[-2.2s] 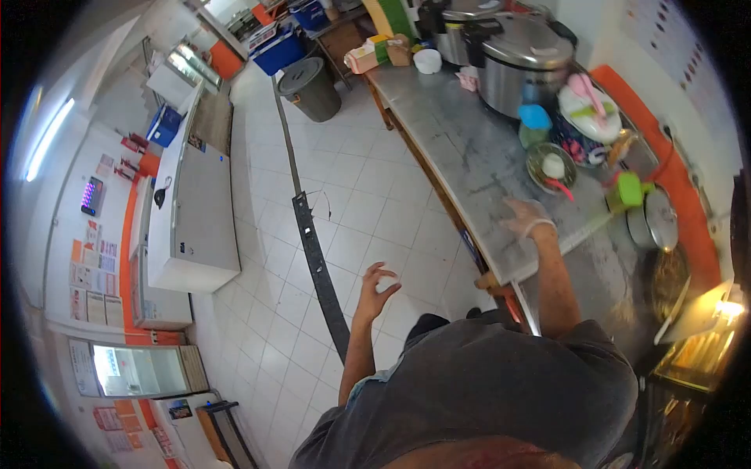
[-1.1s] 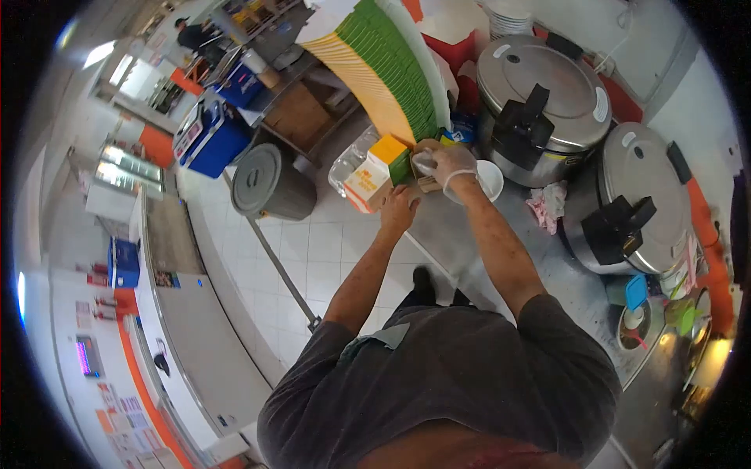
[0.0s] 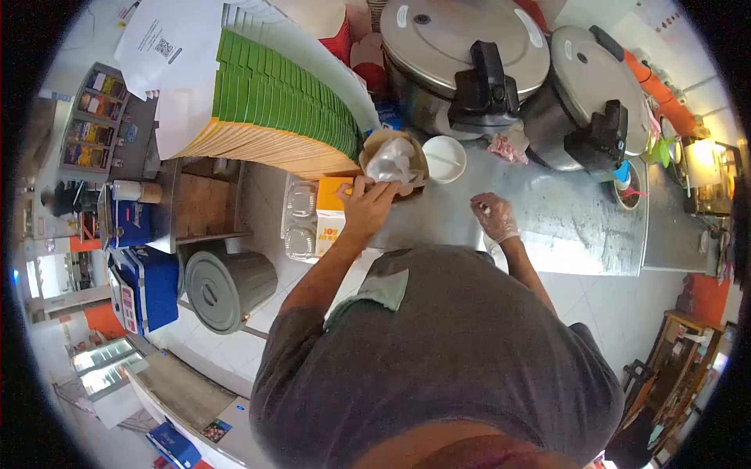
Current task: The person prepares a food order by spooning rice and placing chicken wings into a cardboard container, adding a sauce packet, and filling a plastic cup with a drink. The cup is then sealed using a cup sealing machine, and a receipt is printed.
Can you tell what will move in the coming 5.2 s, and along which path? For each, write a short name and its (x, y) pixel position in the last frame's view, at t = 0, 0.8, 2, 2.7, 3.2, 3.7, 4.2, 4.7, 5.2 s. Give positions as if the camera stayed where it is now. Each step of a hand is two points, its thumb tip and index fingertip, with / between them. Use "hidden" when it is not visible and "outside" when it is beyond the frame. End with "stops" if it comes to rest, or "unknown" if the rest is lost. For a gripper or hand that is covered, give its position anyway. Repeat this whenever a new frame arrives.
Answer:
brown paper container lined with a plastic bag: (391, 161) (389, 143) (392, 185) stops
stack of brown paper containers: (407, 188) (405, 198) (470, 236) (505, 219) (462, 224) stops
brown paper food container: hidden hidden (486, 227) (563, 202) (566, 209) stops
large steel rice cooker lid: (598, 90) (598, 90) (598, 90) (598, 90) (598, 90) (607, 93) (668, 72) (665, 68) (609, 108)
portion of white rice: hidden hidden hidden hidden hidden hidden (595, 122) (608, 119) (614, 224)
thin white rice wrapper: hidden hidden hidden hidden hidden hidden (595, 120) (608, 117) (614, 221)
left hand: (390, 194)/(396, 183) (388, 176)/(394, 165) (472, 255)/(463, 210) (502, 244)/(486, 209) (493, 238)/(455, 225) (636, 151)/(622, 93) unknown
right hand: (474, 207)/(473, 202) (424, 216)/(425, 213) (491, 234)/(487, 231) (590, 207)/(583, 207) (614, 214)/(610, 214) (658, 187)/(653, 190) (597, 125)/(594, 118) (613, 126)/(607, 108) (627, 215)/(610, 220)

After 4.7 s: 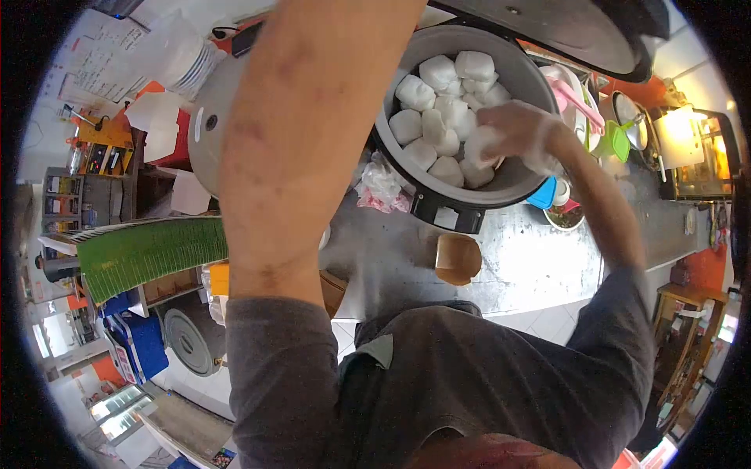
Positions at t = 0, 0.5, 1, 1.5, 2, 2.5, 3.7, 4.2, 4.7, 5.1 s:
large steel rice cooker lid: (563, 33) (474, 118) stops
portion of white rice: (482, 147) (487, 278) (472, 264) (460, 246) (455, 242) (449, 229) (453, 234) (449, 232) stops
thin white rice wrapper: (482, 144) (497, 296) (484, 287) (476, 270) (463, 266) (455, 246) (466, 248) (470, 246) (405, 264) (377, 185)
left hand: (648, 112)/outside (491, 307)/(501, 274) (476, 302)/(485, 295) (470, 261)/(465, 257) (454, 254)/(451, 254) (439, 244)/(437, 245) (445, 229)/(446, 225) (466, 241)/(466, 236) (399, 262)/(401, 251) (394, 190)/(389, 169)
right hand: (490, 157)/(484, 129) (516, 284)/(493, 287) (510, 280)/(495, 269) (481, 278)/(490, 266) (461, 290)/(472, 277) (481, 249)/(479, 242) (494, 231)/(489, 225) (473, 242)/(474, 227) (427, 294)/(416, 272) (453, 295)/(454, 276)

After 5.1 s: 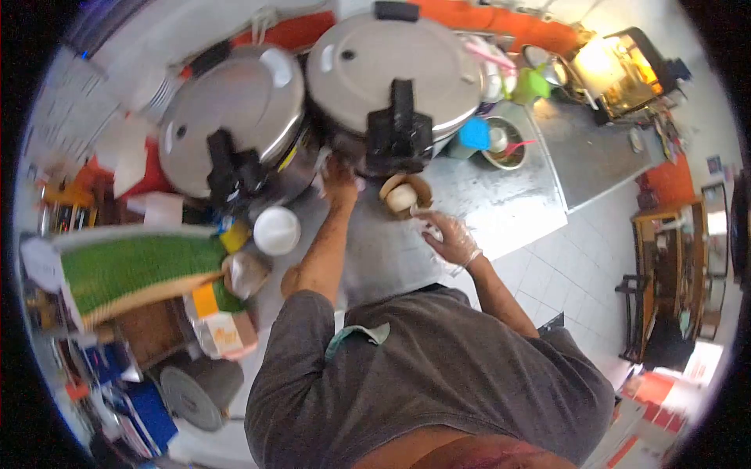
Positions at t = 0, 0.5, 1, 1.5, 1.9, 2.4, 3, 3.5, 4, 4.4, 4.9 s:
brown paper food container: (405, 196) (405, 196) (412, 199) (396, 204) (424, 233) (424, 245) (423, 234) (420, 235) (410, 230) (418, 233) (422, 236)
portion of white rice: (401, 197) (401, 197) (403, 197) (390, 201) (419, 235) (423, 244) (417, 235) stops
pink rice paddle: hidden hidden (493, 76) (533, 121) (447, 221) (418, 247) (428, 233) (420, 232) (424, 234) (437, 221) (480, 181)
left hand: (348, 173)/(340, 156) (353, 191)/(339, 173) (440, 216)/(396, 221) (416, 208)/(382, 220) (429, 251)/(401, 232) (429, 261)/(408, 236) (423, 261)/(401, 232) (424, 254)/(406, 227) (420, 254)/(405, 235) (427, 257)/(414, 231) (423, 261)/(403, 237)
right hand: (427, 234)/(422, 215) (532, 80)/(532, 83) (493, 94)/(493, 96) (538, 146)/(535, 151) (472, 210)/(469, 210) (432, 234)/(433, 228) (443, 230)/(448, 228) (437, 233)/(440, 230) (438, 240)/(437, 233) (439, 247)/(440, 238) (498, 196)/(498, 194)

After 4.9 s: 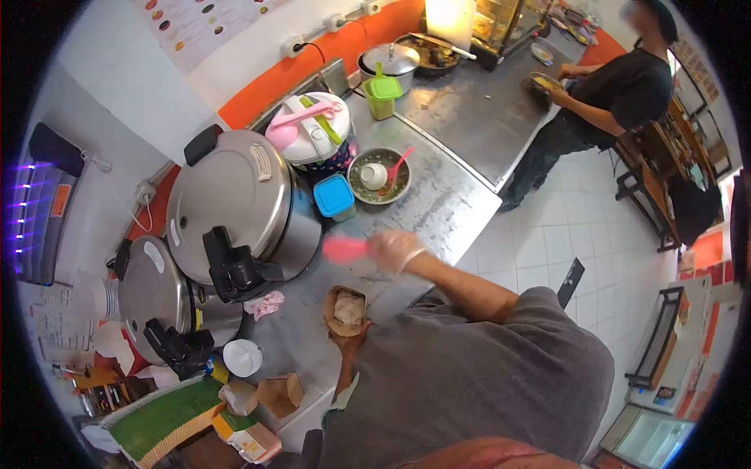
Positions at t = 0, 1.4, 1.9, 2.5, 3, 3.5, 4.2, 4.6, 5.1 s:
brown paper food container: (346, 311) (365, 303) (365, 308) (355, 283) (468, 252) (609, 225) (652, 168) (647, 134) (617, 90)
portion of white rice: (349, 308) (367, 297) (367, 305) (348, 282) (473, 255) (615, 227) (655, 164) (651, 132) (621, 89)
pink rice paddle: (346, 249) (285, 109) (294, 108) (294, 108) (294, 108) (294, 108) hidden hidden hidden
left hand: (361, 330)/(331, 320) (385, 299)/(352, 300) (386, 309)/(354, 312) (374, 289)/(322, 286) (473, 279)/(458, 255) (605, 250)/(599, 226) (650, 179)/(645, 164) (650, 146)/(640, 132) (623, 103)/(610, 89)
right hand: (370, 253)/(375, 246) (316, 102)/(304, 100) (317, 89)/(311, 87) (440, 182)/(442, 175) (563, 299)/(573, 296) (581, 277)/(586, 273) (620, 246)/(618, 247) (633, 200)/(631, 202) (610, 120)/(607, 122)

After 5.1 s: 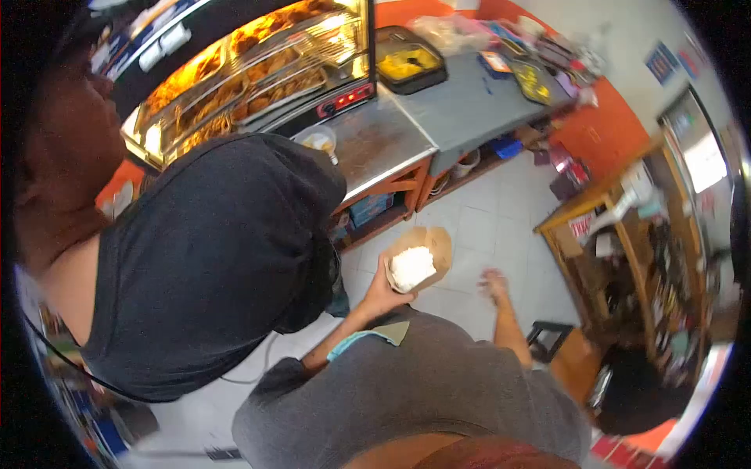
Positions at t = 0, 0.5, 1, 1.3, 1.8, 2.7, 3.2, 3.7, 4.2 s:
brown paper food container: (418, 259) (381, 183) (349, 173) (333, 159) (347, 165) (393, 116) stops
portion of white rice: (412, 266) (381, 195) (354, 184) (338, 170) (351, 176) (392, 124) stops
clear plastic bowl: (316, 142) (316, 142) (314, 157) (320, 127) (321, 138) (318, 158) stops
portion of small fried chicken pieces: (319, 145) (319, 145) (318, 159) (326, 125) (344, 158) (394, 113) stops
white paper order slip: (150, 56) (150, 56) (150, 56) (150, 56) (150, 56) (150, 56) (141, 73) (200, 30) (252, 47)
left hand: (417, 295)/(400, 251) (402, 209)/(364, 193) (376, 185)/(339, 195) (359, 169)/(323, 177) (370, 178)/(336, 183) (347, 102)/(322, 97) (127, 85)/(125, 92) (187, 45)/(183, 47) (242, 61)/(241, 62)
right hand: (485, 270)/(486, 268) (389, 156)/(397, 161) (335, 166)/(333, 161) (343, 128)/(335, 115) (332, 139)/(332, 139) (446, 104)/(445, 106) (439, 107)/(437, 104) (375, 66)/(369, 55) (341, 75)/(333, 57)

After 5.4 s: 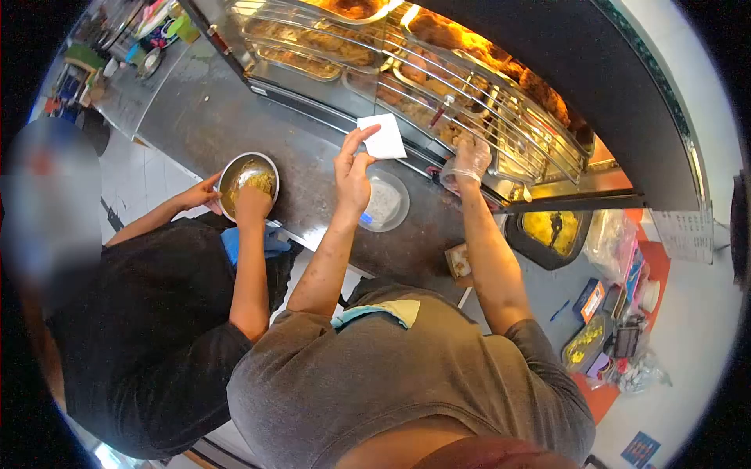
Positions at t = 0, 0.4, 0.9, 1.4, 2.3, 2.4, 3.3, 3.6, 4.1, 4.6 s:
white paper order slip: (381, 136) (415, 118) (479, 163) (411, 191) (424, 195) (486, 240) (608, 341) (623, 345) (615, 357) (609, 361)
sliding glass door of the food warmer: (393, 70) (388, 83) (454, 115) (485, 123) (485, 123) (485, 123) hidden hidden hidden hidden
fried chicken piece: (469, 141) (484, 250) (479, 250) hidden hidden hidden hidden hidden hidden hidden
left hand: (371, 158)/(381, 130) (428, 149)/(426, 120) (490, 183)/(488, 165) (458, 247)/(416, 205) (432, 218)/(424, 191) (494, 260)/(491, 240) (612, 348)/(616, 345) (619, 358)/(623, 354) (615, 368)/(616, 362) (611, 370)/(612, 363)
right hand: (465, 137)/(465, 135) (472, 249)/(474, 249) (473, 258)/(477, 248) (474, 190)/(473, 181) (423, 405)/(428, 405) (436, 406)/(438, 407) (553, 396)/(550, 396) (610, 391)/(604, 392) (631, 367)/(631, 370) (609, 373)/(607, 373)

